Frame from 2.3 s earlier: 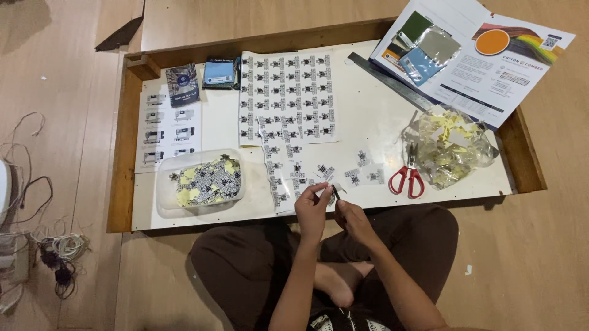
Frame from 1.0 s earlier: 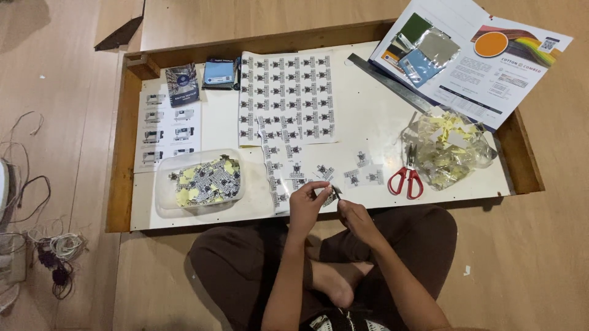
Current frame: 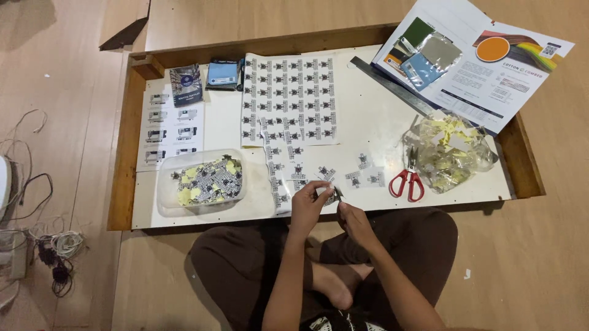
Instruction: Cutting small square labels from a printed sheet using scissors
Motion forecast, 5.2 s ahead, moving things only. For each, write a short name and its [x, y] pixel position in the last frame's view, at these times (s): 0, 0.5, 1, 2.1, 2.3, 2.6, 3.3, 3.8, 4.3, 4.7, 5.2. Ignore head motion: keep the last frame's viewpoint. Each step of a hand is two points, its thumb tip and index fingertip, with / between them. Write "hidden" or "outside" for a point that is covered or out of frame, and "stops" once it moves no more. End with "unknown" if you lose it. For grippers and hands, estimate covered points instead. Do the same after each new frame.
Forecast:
small printed square label: [331, 196] [322, 193] [320, 191] [321, 191] [321, 191] [321, 191] [322, 191] [323, 192] [327, 195] [339, 201] [341, 206]
left hand: [331, 193]/[329, 186] [327, 186]/[324, 187] [330, 191]/[328, 180] [328, 195]/[327, 183] [328, 196]/[328, 183] [328, 197]/[327, 184] [330, 196]/[329, 183] [332, 195]/[331, 182] [333, 197]/[330, 186] [337, 199]/[334, 191] [339, 205]/[335, 196]

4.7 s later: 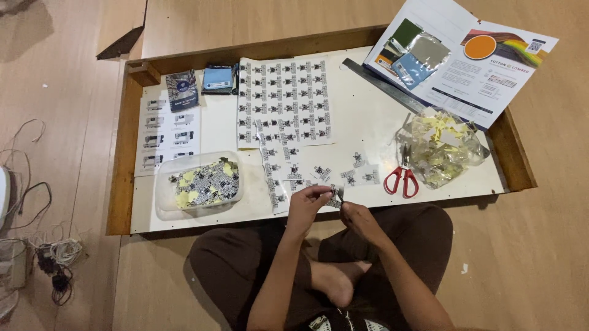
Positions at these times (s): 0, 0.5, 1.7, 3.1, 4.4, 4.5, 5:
right hand: [345, 203]/[349, 219] [345, 205]/[338, 220] [349, 211]/[337, 222] [345, 210]/[338, 226] [348, 208]/[340, 225] [347, 208]/[341, 225] [346, 206]/[347, 228]

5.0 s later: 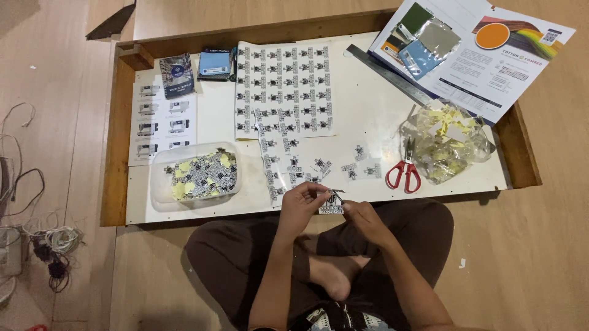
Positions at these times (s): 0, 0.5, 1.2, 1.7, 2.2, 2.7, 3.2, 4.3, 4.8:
small black thread snips: [339, 199] [339, 198] [340, 194] [340, 177] [346, 166] [338, 168] [452, 128] [360, 167] [363, 168]
small printed square label: [331, 204] [329, 205] [329, 200] [330, 180] [320, 177] [320, 177] [320, 177] [329, 180] [333, 187]
left hand: [331, 195]/[328, 189] [330, 199]/[328, 191] [329, 196]/[329, 187] [331, 176]/[332, 167] [328, 171]/[326, 164] [305, 170]/[302, 166] [295, 173]/[294, 169] [319, 180]/[318, 182] [324, 187]/[323, 187]
right hand: [347, 202]/[347, 224] [346, 203]/[347, 219] [350, 198]/[347, 214] [344, 182]/[349, 200] [352, 169]/[353, 188] [338, 176]/[339, 171] [445, 129]/[444, 133] [338, 180]/[352, 184] [342, 181]/[357, 183]

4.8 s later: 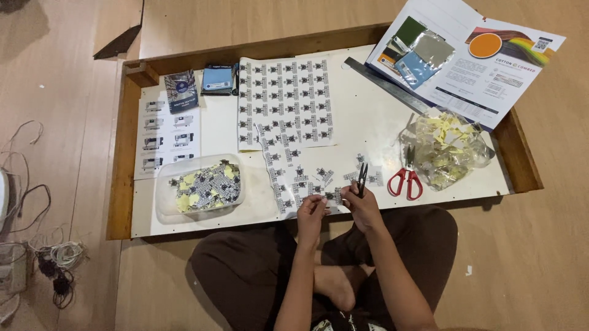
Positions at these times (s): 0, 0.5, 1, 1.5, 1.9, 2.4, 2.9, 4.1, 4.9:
small black thread snips: [362, 178] [361, 178] [353, 182] [343, 205] [343, 204] [344, 205] [345, 208] [349, 205] [349, 205]
left hand: [324, 198]/[323, 198] [329, 200]/[324, 203] [324, 194]/[328, 190] [335, 199]/[330, 181] [336, 199]/[330, 183] [337, 199]/[329, 184] [341, 200]/[330, 184] [346, 200]/[337, 185] [343, 198]/[339, 179]
right hand: [342, 192]/[356, 194] [338, 191]/[354, 193] [348, 185]/[349, 198] [344, 209]/[341, 222] [345, 205]/[343, 223] [347, 205]/[343, 223] [350, 205]/[347, 225] [354, 202]/[345, 222] [353, 210]/[342, 222]

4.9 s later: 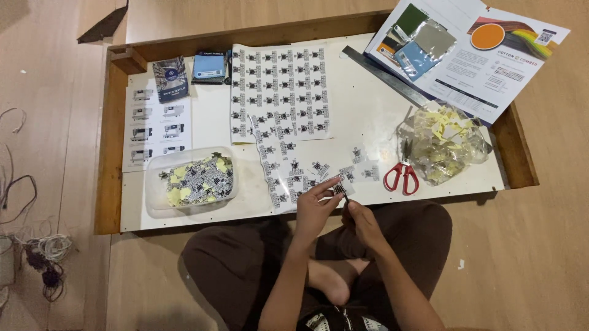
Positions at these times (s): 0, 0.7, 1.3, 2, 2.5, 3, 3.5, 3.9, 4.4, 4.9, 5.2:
left hand: [342, 194]/[338, 175] [341, 195]/[339, 176] [340, 196]/[338, 178] [341, 194]/[340, 176] [339, 192]/[332, 172] [335, 194]/[322, 189] [335, 190]/[325, 185] [336, 188]/[329, 189] stops
right hand: [351, 205]/[340, 216] [350, 206]/[337, 217] [348, 203]/[341, 218] [348, 202]/[341, 220] [351, 201]/[350, 219] [350, 201]/[350, 221] [347, 209]/[334, 220] stops

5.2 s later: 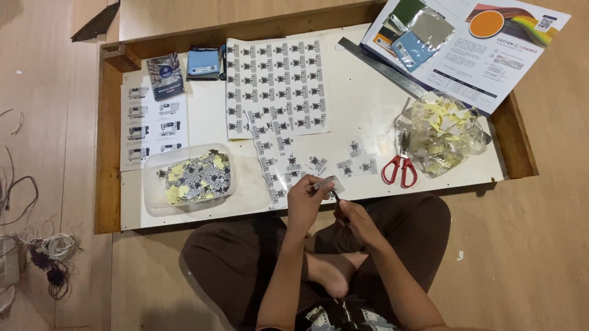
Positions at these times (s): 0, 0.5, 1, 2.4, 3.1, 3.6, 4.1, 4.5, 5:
small black thread snips: [337, 199] [342, 199] [341, 200] [340, 198] [345, 188] [333, 204] stops
left hand: [333, 184]/[326, 185] [332, 189]/[323, 189] [334, 191]/[330, 189] [333, 191]/[328, 186] [330, 200]/[319, 192] [323, 194]/[315, 186] [332, 200]/[325, 189] stops
right hand: [345, 203]/[331, 216] [346, 198]/[346, 216] [346, 199]/[346, 216] [344, 195]/[344, 214] [350, 187]/[340, 200] [339, 199]/[332, 221] [340, 198]/[337, 218] [338, 199]/[336, 219] [341, 201]/[331, 217]

